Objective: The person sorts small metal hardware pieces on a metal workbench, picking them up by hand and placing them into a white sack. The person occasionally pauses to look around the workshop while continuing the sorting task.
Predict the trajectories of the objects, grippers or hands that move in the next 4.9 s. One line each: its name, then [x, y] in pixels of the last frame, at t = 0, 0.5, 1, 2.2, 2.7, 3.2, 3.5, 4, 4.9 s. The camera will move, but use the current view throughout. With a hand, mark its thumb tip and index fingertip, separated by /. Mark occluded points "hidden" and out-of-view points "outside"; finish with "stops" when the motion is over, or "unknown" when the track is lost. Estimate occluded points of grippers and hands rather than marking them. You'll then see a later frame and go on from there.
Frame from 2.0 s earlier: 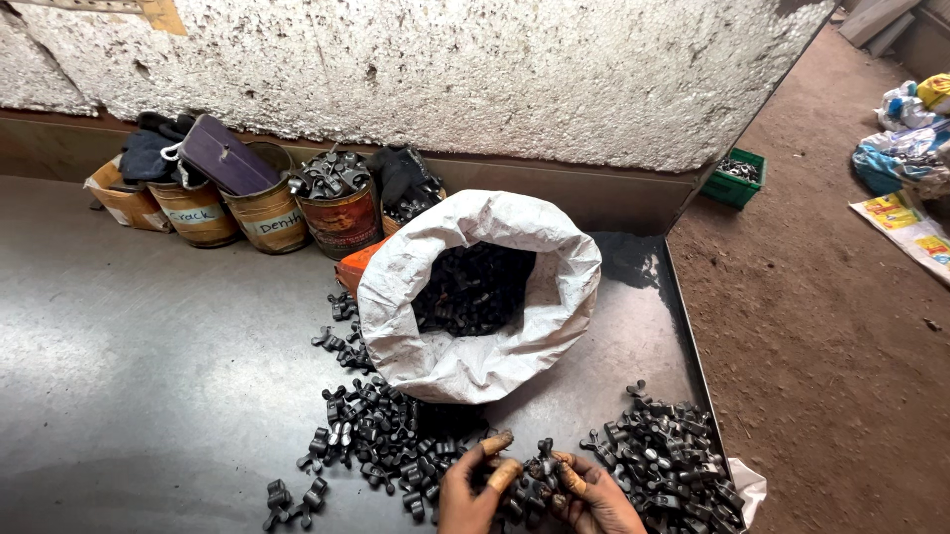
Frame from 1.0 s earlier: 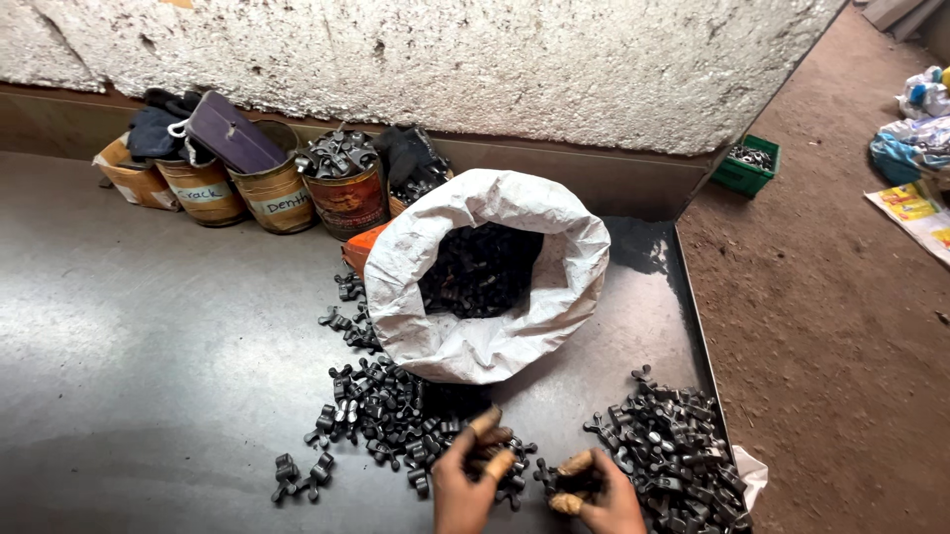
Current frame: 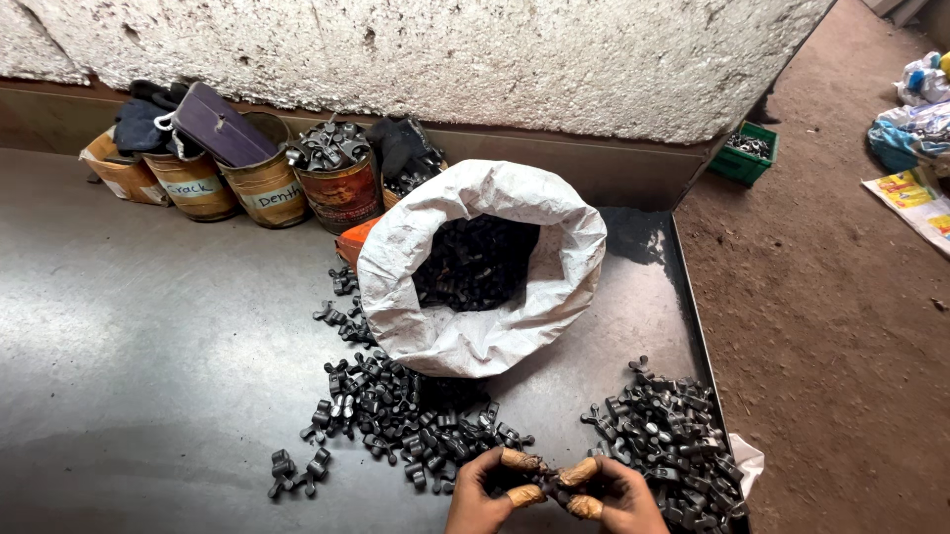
handful of dark metal pieces: [549, 482] [551, 483] [467, 335] hidden hidden hidden hidden hidden hidden
handful of dark metal pieces: hidden hidden hidden [549, 467] [539, 473] [535, 481] [471, 442] hidden hidden
handful of dark metal pieces: hidden hidden hidden hidden hidden hidden hidden [553, 497] [548, 476]
left hand: [538, 492]/[535, 465] [547, 502]/[541, 473] [463, 379]/[454, 350] [518, 490]/[511, 448] [532, 494]/[525, 472] [528, 500]/[521, 461] [501, 457]/[490, 440] [499, 492]/[500, 445] [528, 517]/[525, 471]
right hand: [574, 497]/[570, 473] [583, 501]/[573, 477] [525, 456]/[517, 428] [566, 483]/[566, 437] [557, 469]/[550, 442] [554, 455]/[535, 468] [534, 483]/[543, 453] [538, 525]/[549, 446] [576, 466]/[560, 447]

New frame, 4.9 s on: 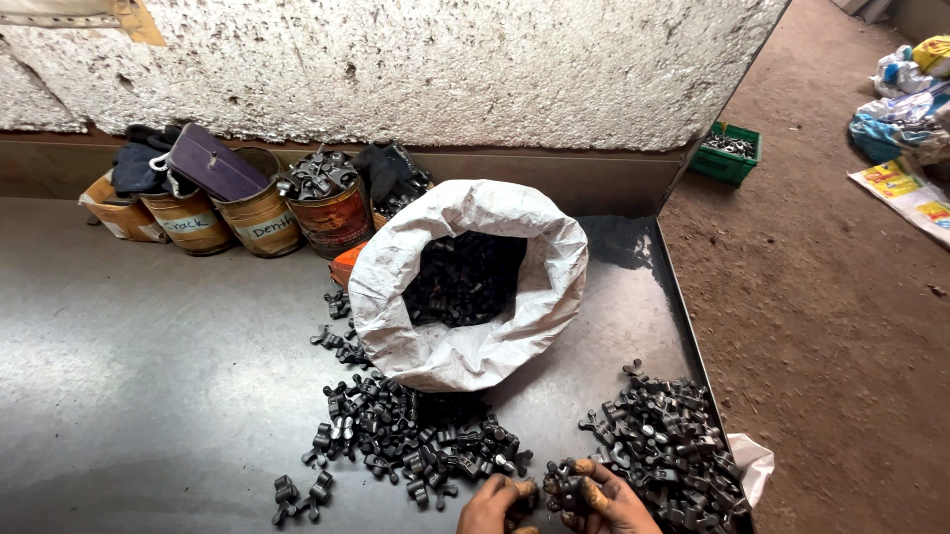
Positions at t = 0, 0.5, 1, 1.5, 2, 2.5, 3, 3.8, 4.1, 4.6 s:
handful of dark metal pieces: [555, 487] [479, 462] hidden hidden hidden hidden hidden hidden hidden hidden
handful of dark metal pieces: hidden hidden [547, 494] [537, 493] [540, 495] [485, 482] hidden hidden hidden hidden
handful of dark metal pieces: hidden hidden hidden hidden hidden hidden [495, 431] [540, 479] [538, 486] [553, 492]
left hand: [538, 531]/[532, 483] [516, 474]/[500, 463] [507, 472]/[498, 433] [529, 513]/[520, 486] [540, 513]/[516, 481] [509, 504]/[499, 476] [482, 478]/[463, 429] [534, 477]/[529, 468] [514, 469]/[530, 472] [521, 473]/[535, 475]
right hand: [582, 475]/[565, 457] [545, 504]/[551, 476] [541, 509]/[544, 475] [561, 499]/[553, 471] [563, 474]/[541, 464] [535, 478]/[537, 467] [505, 435]/[503, 406] [556, 499]/[550, 449] [565, 491]/[558, 462] [567, 454]/[549, 457]

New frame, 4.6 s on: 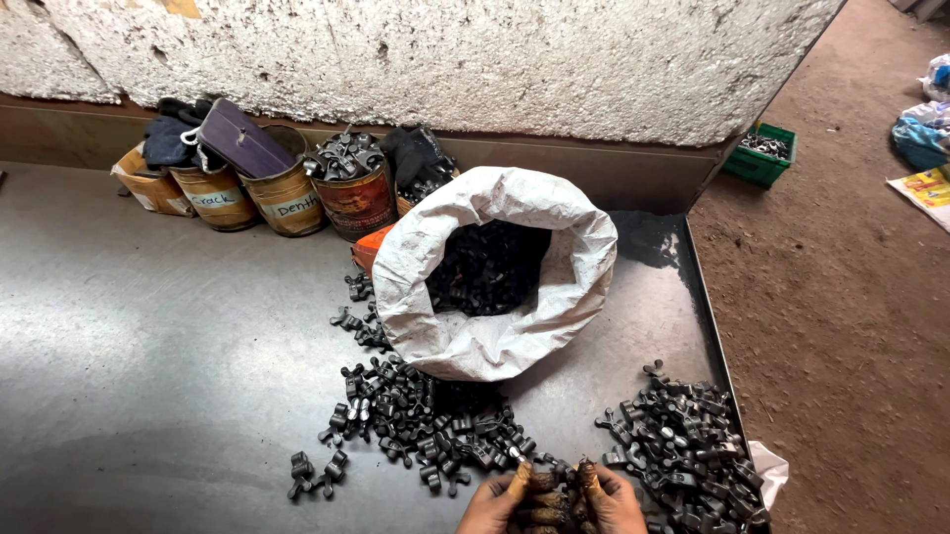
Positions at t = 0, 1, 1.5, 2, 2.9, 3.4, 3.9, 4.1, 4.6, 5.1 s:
handful of dark metal pieces: hidden [505, 442] [550, 472] [562, 477] [560, 490] [469, 401] hidden hidden hidden hidden
handful of dark metal pieces: hidden hidden hidden hidden hidden [520, 456] [536, 466] [541, 467] [541, 482] [480, 274]
left hand: [530, 466]/[543, 468] [498, 464]/[486, 411] [508, 488]/[496, 443] [555, 497]/[544, 465] [552, 503]/[541, 478] [489, 410]/[479, 379] [529, 482]/[516, 438] [541, 493]/[525, 446] [546, 511]/[531, 462] [481, 394]/[465, 355]
right hand: [577, 449]/[559, 452] [531, 473]/[521, 432] [556, 486]/[547, 455] [584, 474]/[577, 448] [574, 462]/[551, 468] [535, 460]/[529, 426] [559, 475]/[560, 459] [568, 482]/[569, 467] [564, 484]/[549, 465] [554, 491]/[543, 453]

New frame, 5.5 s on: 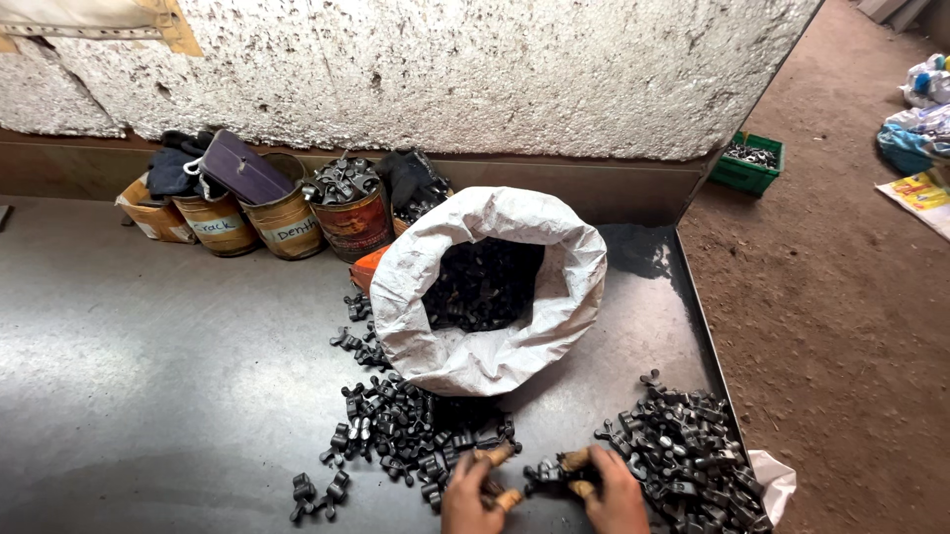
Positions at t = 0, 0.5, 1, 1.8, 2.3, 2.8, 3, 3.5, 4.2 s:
handful of dark metal pieces: [551, 473] [581, 487] [562, 494] [473, 320] hidden hidden hidden hidden hidden
handful of dark metal pieces: hidden hidden hidden [547, 484] [557, 481] [551, 487] [529, 506] [538, 500] [549, 492]
left hand: [520, 493]/[509, 445] [542, 503]/[527, 466] [550, 514]/[537, 477] [482, 413]/[468, 382] [525, 491]/[507, 442] [489, 491]/[468, 447] [448, 519]/[417, 459] [462, 513]/[431, 449] [539, 511]/[525, 473]
right hand: [578, 485]/[581, 452] [593, 494]/[600, 467] [584, 495]/[582, 476] [562, 512]/[571, 471] [559, 496]/[566, 461] [575, 478]/[556, 473] [537, 499]/[532, 480] [490, 457]/[479, 434] [571, 486]/[557, 461]

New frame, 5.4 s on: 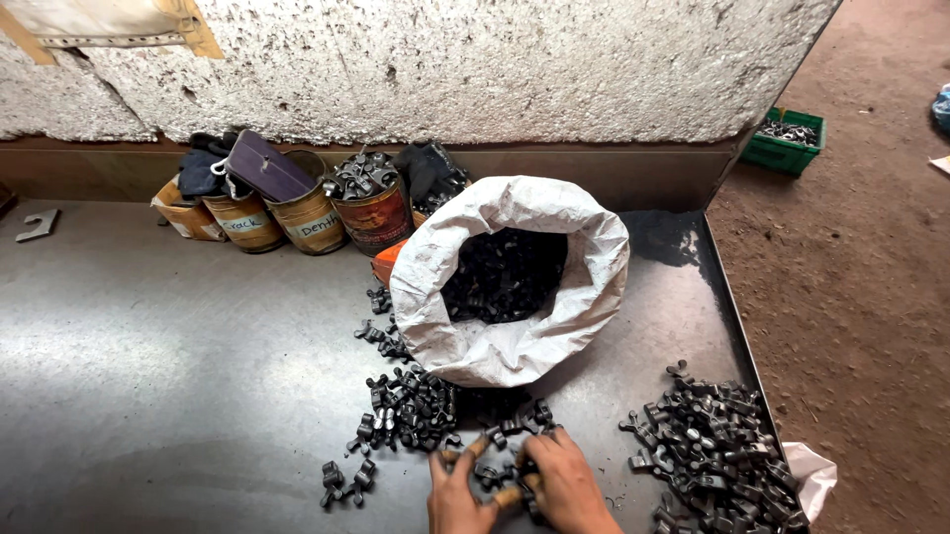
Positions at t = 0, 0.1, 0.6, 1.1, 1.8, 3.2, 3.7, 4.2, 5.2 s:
handful of dark metal pieces: [520, 475] [541, 481] [553, 482] [597, 472] [524, 461] hidden hidden hidden hidden
handful of dark metal pieces: hidden hidden hidden hidden [576, 509] [502, 357] hidden hidden hidden
handful of dark metal pieces: hidden hidden hidden hidden hidden [566, 497] [561, 456] [563, 457] [496, 403]
left hand: [516, 495]/[483, 435] [524, 519]/[489, 451] [530, 530]/[511, 464] [542, 513]/[516, 449] [556, 470]/[542, 464] [509, 379]/[501, 360] [521, 448]/[527, 431] [541, 456]/[541, 442] [525, 399]/[521, 380]
right hand: [533, 480]/[531, 459] [549, 490]/[546, 470] [563, 494]/[561, 460] [591, 485]/[601, 454] [576, 476]/[587, 460] [555, 509]/[557, 465] [578, 467]/[584, 444] [595, 451]/[582, 433] [580, 531]/[582, 496]

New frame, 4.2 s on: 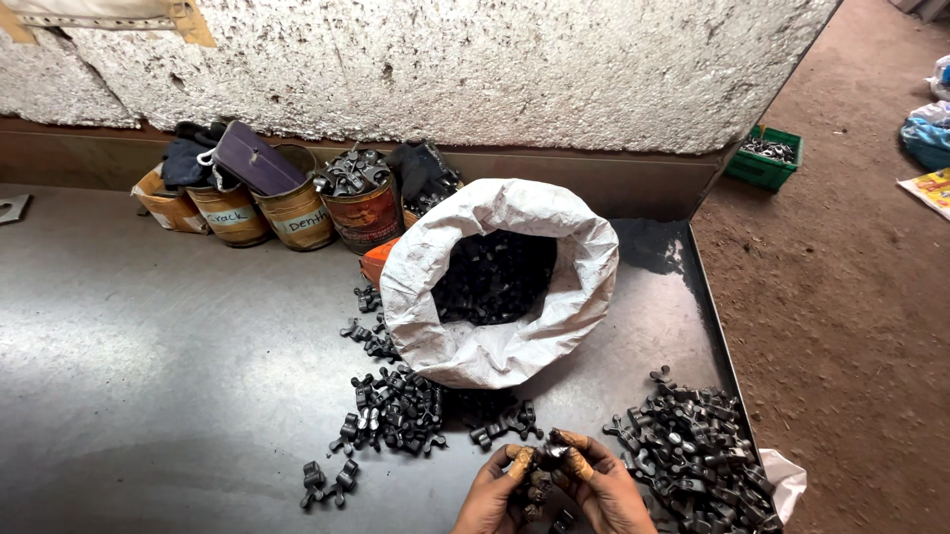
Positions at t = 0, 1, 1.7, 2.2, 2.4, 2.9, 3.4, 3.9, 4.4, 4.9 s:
handful of dark metal pieces: [545, 460] [481, 404] hidden hidden hidden hidden hidden hidden hidden hidden
handful of dark metal pieces: hidden [564, 516] [554, 482] [561, 479] [553, 481] [481, 369] hidden hidden hidden hidden
handful of dark metal pieces: hidden hidden [504, 424] [504, 424] [504, 424] [513, 419] [527, 444] [531, 445] [534, 455] [481, 368]
left hand: [524, 458]/[524, 445] [510, 401]/[506, 382] [543, 488]/[540, 461] [556, 498]/[548, 454] [552, 492]/[545, 462] [508, 377]/[500, 347] [490, 463]/[485, 400] [515, 485]/[513, 420] [530, 446]/[519, 434] [490, 376]/[482, 347]
right hand: [577, 454]/[564, 437] outside/[562, 499] [575, 495]/[569, 465] [578, 465]/[552, 462] [574, 464]/[550, 456] [544, 439]/[521, 398] [545, 462]/[540, 412] [550, 449]/[560, 428] [553, 452]/[542, 445] [521, 459]/[517, 432]

